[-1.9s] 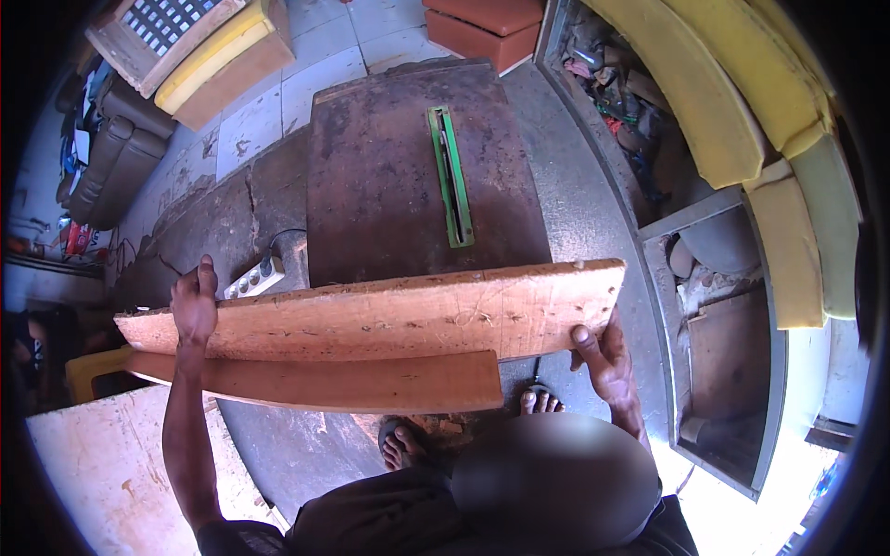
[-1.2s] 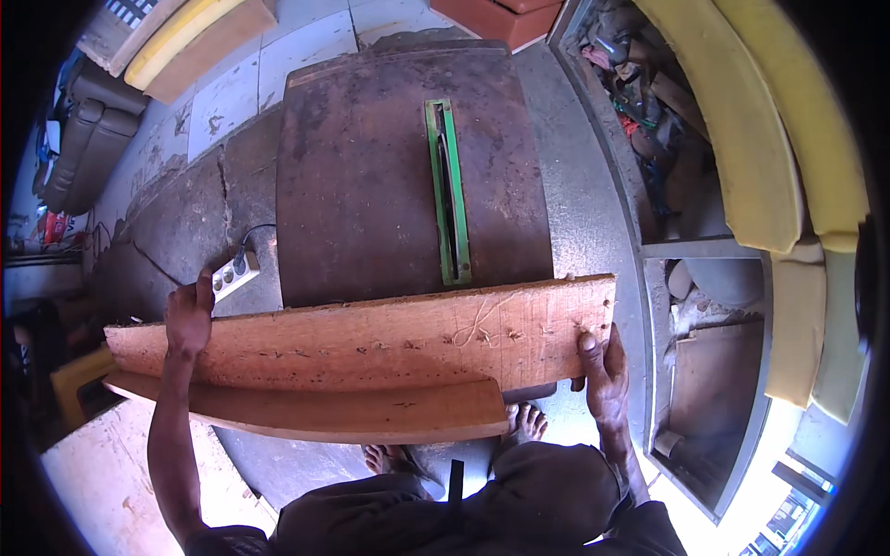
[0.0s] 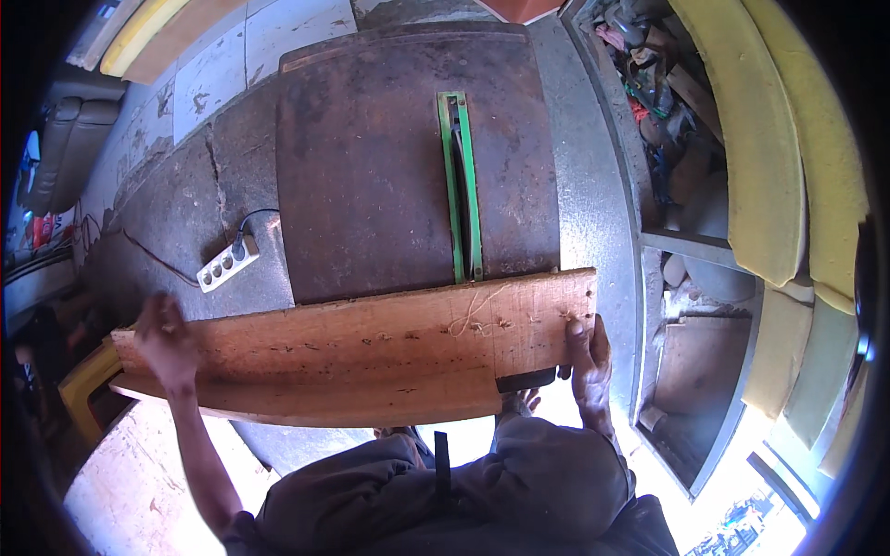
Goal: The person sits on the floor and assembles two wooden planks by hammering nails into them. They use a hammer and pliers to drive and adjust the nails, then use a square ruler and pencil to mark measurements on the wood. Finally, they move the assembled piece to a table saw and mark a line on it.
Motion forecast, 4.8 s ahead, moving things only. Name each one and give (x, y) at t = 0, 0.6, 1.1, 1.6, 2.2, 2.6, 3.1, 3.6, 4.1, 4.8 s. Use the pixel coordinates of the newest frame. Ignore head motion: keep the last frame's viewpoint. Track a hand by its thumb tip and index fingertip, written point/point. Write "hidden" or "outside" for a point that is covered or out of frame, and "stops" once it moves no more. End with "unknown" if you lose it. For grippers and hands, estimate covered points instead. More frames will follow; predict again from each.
L-shaped wooden plank assembly: (364, 347) (358, 345) (411, 349) (455, 405) (479, 381) stops
try square with red handle: hidden hidden hidden hidden (473, 542) (473, 542) (473, 542) (469, 540) (482, 512) (546, 498)
left hand: (167, 305)/(161, 307) (185, 383)/(192, 357) (194, 390)/(203, 360) (321, 352)/(334, 339) (375, 346)/(372, 341) (360, 361)/(351, 360) (321, 364)/(302, 367) (496, 334)/(464, 326) (534, 443)/(520, 429) (555, 448)/(548, 427)
right hand: (577, 319)/(570, 326) (576, 316)/(567, 314) (591, 351)/(576, 351) (589, 439)/(590, 426) (461, 474)/(457, 469) (452, 495)/(448, 492) (476, 521)/(467, 520) (478, 525)/(478, 526) (484, 509)/(477, 498) (533, 490)/(528, 484)

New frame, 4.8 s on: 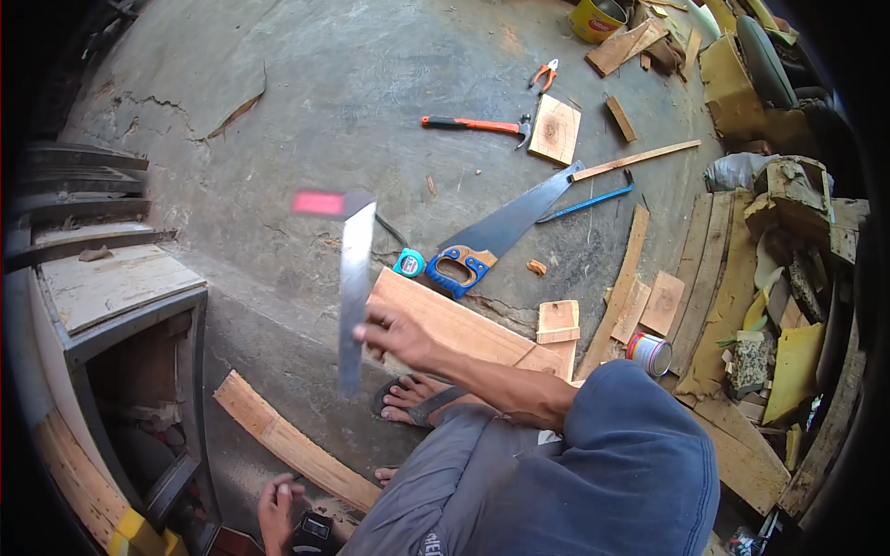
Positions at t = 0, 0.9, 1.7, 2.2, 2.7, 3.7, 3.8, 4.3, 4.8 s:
L-shaped wooden plank assembly: (299, 449) (299, 449) (375, 479) (378, 459) stops
try square with red handle: (355, 257) (343, 486) (363, 463) (356, 465) (333, 445) (320, 432) (318, 431) (313, 428) (315, 424)
short black pencil: (297, 477) (297, 477) (297, 477) (281, 454) (261, 424) stops
left hand: (283, 485)/(288, 477) (365, 490)/(359, 490) (380, 467)/(376, 469) (363, 464)/(361, 468) (343, 445)/(343, 448) (336, 435)/(333, 436) (333, 433)/(330, 434) stops
right hand: (356, 327)/(360, 333) (350, 372)/(355, 363) (308, 432)/(301, 422) (312, 453)/(310, 445) (274, 409)/(273, 407) (278, 401)/(278, 399) stops

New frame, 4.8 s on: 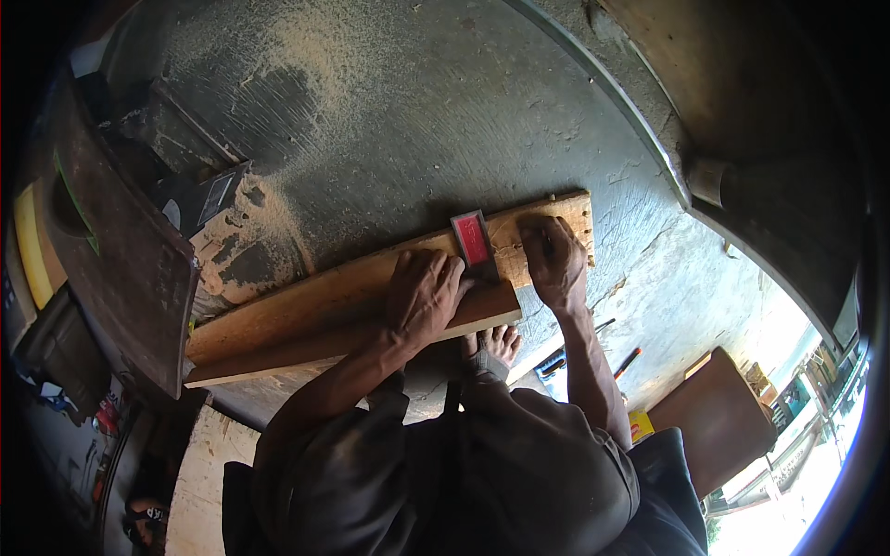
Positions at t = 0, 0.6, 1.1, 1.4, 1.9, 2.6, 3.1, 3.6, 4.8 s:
short black pencil: (544, 242) (546, 243) (549, 246) (548, 246) (548, 245) (534, 257) (533, 258) (529, 254) hidden
left hand: (466, 285)/(458, 269) (469, 289)/(479, 232) stops
right hand: (532, 231)/(526, 223) (531, 230)/(526, 221) (528, 230)/(526, 222) (528, 229)/(527, 221) (529, 229)/(526, 221) (522, 249)/(517, 237) (526, 250)/(518, 238) (525, 248)/(516, 236) (518, 280)/(511, 277)

